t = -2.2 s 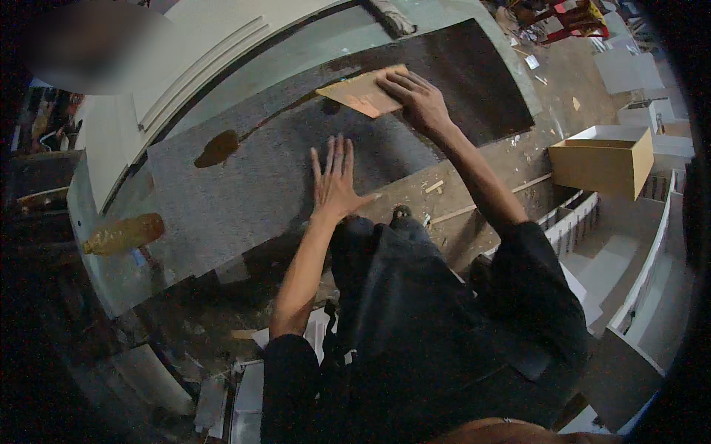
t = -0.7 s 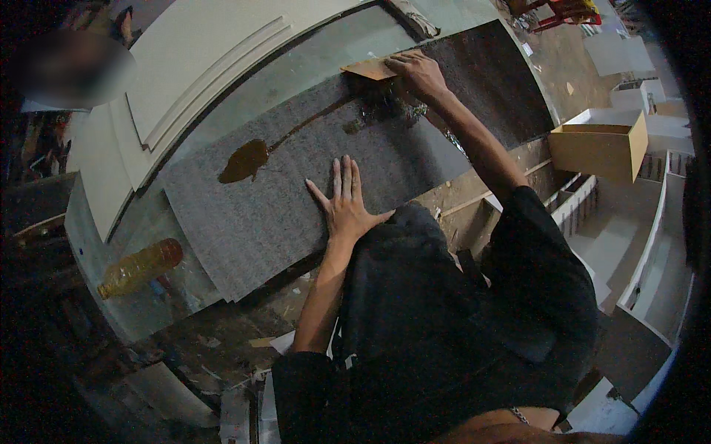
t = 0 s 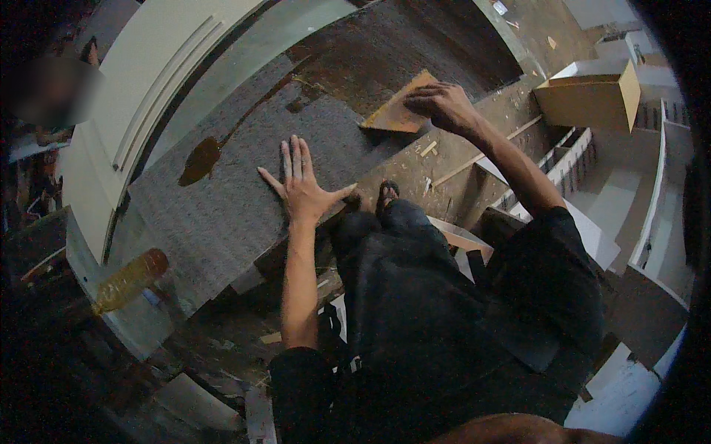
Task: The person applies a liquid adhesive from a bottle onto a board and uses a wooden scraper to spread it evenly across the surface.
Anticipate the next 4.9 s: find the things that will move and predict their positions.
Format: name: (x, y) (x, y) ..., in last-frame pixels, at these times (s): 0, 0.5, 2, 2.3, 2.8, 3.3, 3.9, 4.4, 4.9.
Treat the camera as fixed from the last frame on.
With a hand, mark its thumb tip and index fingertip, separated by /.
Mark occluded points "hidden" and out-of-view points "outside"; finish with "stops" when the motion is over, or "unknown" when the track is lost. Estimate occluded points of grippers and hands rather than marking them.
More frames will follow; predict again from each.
wooden scraper: (401, 110) (412, 131) (291, 67) (326, 93) (412, 180) (271, 91) (303, 148) (276, 75) (340, 145)
right hand: (422, 110)/(409, 101) (444, 144)/(424, 125) (316, 60)/(301, 56) (347, 84)/(337, 80) (445, 175)/(423, 171) (300, 90)/(278, 78) (332, 141)/(308, 135) (302, 67)/(287, 62) (365, 143)/(348, 135)

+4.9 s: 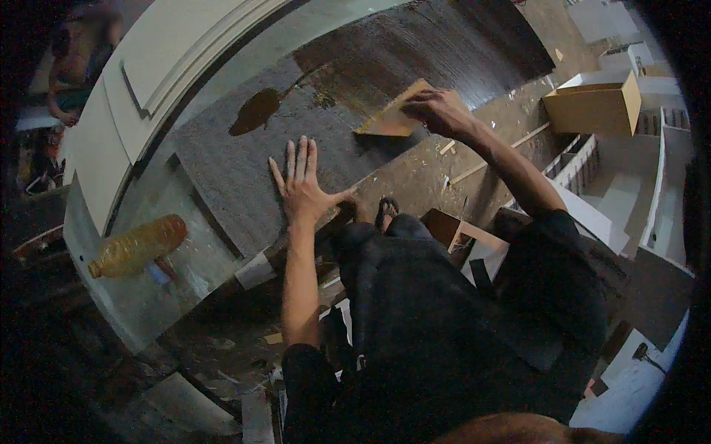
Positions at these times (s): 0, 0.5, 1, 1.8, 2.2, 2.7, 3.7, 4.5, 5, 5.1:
wooden scraper: (397, 114) (414, 134) (297, 69) (313, 54) (323, 91) (418, 188) (273, 80) (289, 65) (309, 99) (316, 116)
left hand: (354, 189)/(312, 138) (349, 188)/(310, 138) (338, 204)/(290, 152) (337, 209)/(289, 151) (331, 209)/(270, 163) (325, 204)/(264, 161) (231, 191)/(227, 197) (229, 191)/(229, 199) (229, 193)/(223, 194) (228, 193)/(223, 194)
right hand: (421, 115)/(406, 106) (444, 146)/(427, 129) (324, 71)/(304, 55) (339, 51)/(325, 41) (349, 85)/(336, 81) (442, 180)/(428, 174) (298, 79)/(282, 67) (317, 65)/(303, 53) (332, 86)/(323, 80) (339, 105)/(329, 99)

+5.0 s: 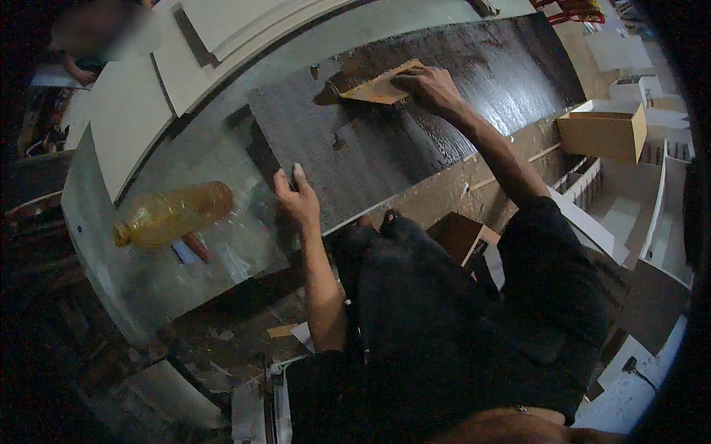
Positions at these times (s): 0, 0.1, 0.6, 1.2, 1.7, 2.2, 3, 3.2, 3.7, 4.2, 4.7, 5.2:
wooden scraper: (381, 87) (390, 104) (457, 194) (331, 79) (348, 139) (327, 80) (319, 79) (321, 99) (347, 65) (361, 105) (435, 213) (316, 102)
left hand: (295, 165)/(282, 167) (291, 166)/(279, 168) (294, 155)/(274, 158) (299, 168)/(278, 159) (297, 171)/(280, 160) (298, 168)/(283, 156) (302, 166)/(286, 157) (299, 168)/(285, 158) (300, 167)/(284, 158) (296, 165)/(282, 157) (287, 160)/(270, 151) (299, 164)/(285, 153)
right hand: (407, 79)/(397, 72) (414, 98)/(404, 90) (486, 196)/(468, 185) (360, 82)/(342, 65) (376, 142)/(355, 123) (353, 84)/(336, 69) (339, 84)/(326, 68) (349, 107)/(332, 87) (373, 71)/(363, 56) (388, 99)/(375, 91) (463, 207)/(445, 201) (349, 110)/(328, 90)

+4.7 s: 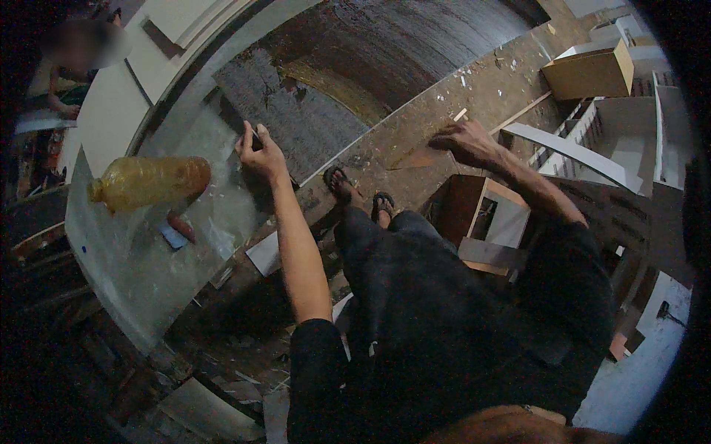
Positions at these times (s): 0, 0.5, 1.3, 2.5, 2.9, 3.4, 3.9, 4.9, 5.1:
wooden scraper: (422, 154) (277, 61) (286, 83) (350, 104) (404, 173) (250, 71) (271, 94) (259, 72) (266, 84)
left hand: (262, 125)/(245, 122) (272, 125)/(259, 120) (278, 127)/(263, 125) (269, 123)/(256, 120) (263, 122)/(249, 117) (272, 125)/(260, 119) (273, 129)/(259, 125) (281, 128)/(277, 135) (280, 127)/(279, 133)
right hand: (451, 143)/(430, 139) (309, 62)/(286, 47) (314, 79)/(297, 69) (380, 98)/(362, 92) (430, 167)/(411, 162) (274, 70)/(258, 57) (295, 96)/(277, 81) (279, 60)/(265, 58) (287, 72)/(279, 70)

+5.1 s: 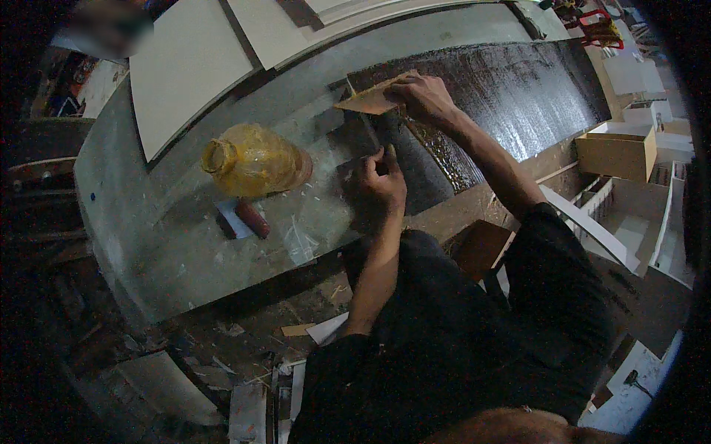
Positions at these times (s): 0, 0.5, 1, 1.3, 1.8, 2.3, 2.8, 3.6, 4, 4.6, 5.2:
wooden scraper: (375, 97) (401, 137) (426, 201) (436, 230) (548, 260) (605, 184) (621, 172) (632, 172) (637, 144) (629, 105) (651, 81)
dark-backed laminate sheet: (489, 109) (489, 109) (489, 109) (489, 109) (489, 109) (489, 109) (489, 109) (530, 96) (551, 102) (599, 113) (597, 121)
left hand: (389, 149)/(384, 153) (353, 166)/(352, 160) (328, 146)/(330, 140) (326, 148)/(326, 142) (345, 140)/(348, 130) (366, 161)/(356, 144) (523, 153)/(515, 140) (588, 102)/(589, 95) (597, 101)/(599, 100) (624, 92)/(625, 88) (626, 95)/(624, 93)
right hand: (402, 94)/(393, 88) (424, 134)/(414, 119) (447, 188)/(431, 179) (456, 218)/(439, 210) (539, 245)/(536, 232) (575, 175)/(580, 157) (595, 169)/(592, 160) (613, 178)/(612, 173) (622, 152)/(622, 150) (615, 109)/(609, 103) (638, 78)/(630, 65)

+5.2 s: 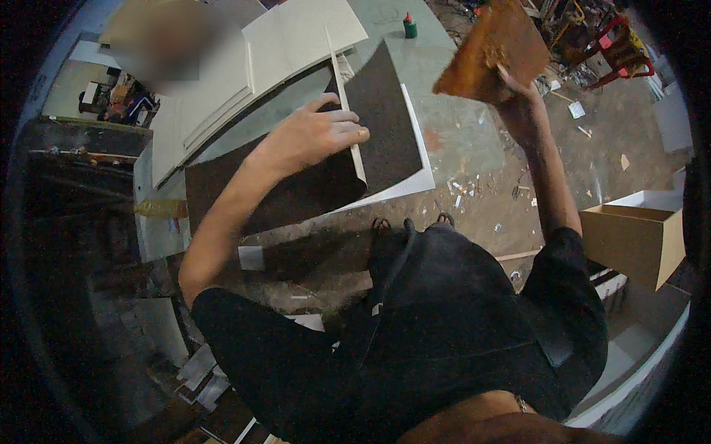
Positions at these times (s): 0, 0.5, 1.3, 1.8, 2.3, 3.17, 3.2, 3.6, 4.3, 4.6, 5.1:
wooden scraper: (494, 53) (392, 70) (347, 134) (352, 161) (345, 157) stops
dark-backed laminate sheet: (283, 198) (290, 163) (241, 142) (258, 129) (264, 135) (232, 80) (228, 89) (181, 241) (158, 302) (152, 265) (187, 229)
dark-backed laminate sheet: (383, 133) (308, 160) (308, 160) (265, 199) (301, 196) (269, 198) stops
left hand: (344, 141)/(358, 136) (223, 141)/(239, 128) (119, 161)/(116, 150) (117, 110)/(117, 100) (132, 165)/(128, 154) (187, 274)/(183, 265) (187, 278)/(184, 269) (182, 304)/(180, 296) (165, 308)/(166, 305) (154, 294)/(153, 291) (146, 234)/(145, 232)
right hand: (503, 69)/(492, 53) (397, 81)/(400, 81) (367, 148)/(356, 130) (380, 181)/(364, 155) (452, 151)/(468, 147) (253, 115)/(256, 102) (242, 117)/(246, 106) (187, 190)/(183, 178) (154, 245)/(156, 237) (154, 216)/(158, 207) (172, 189)/(178, 177)

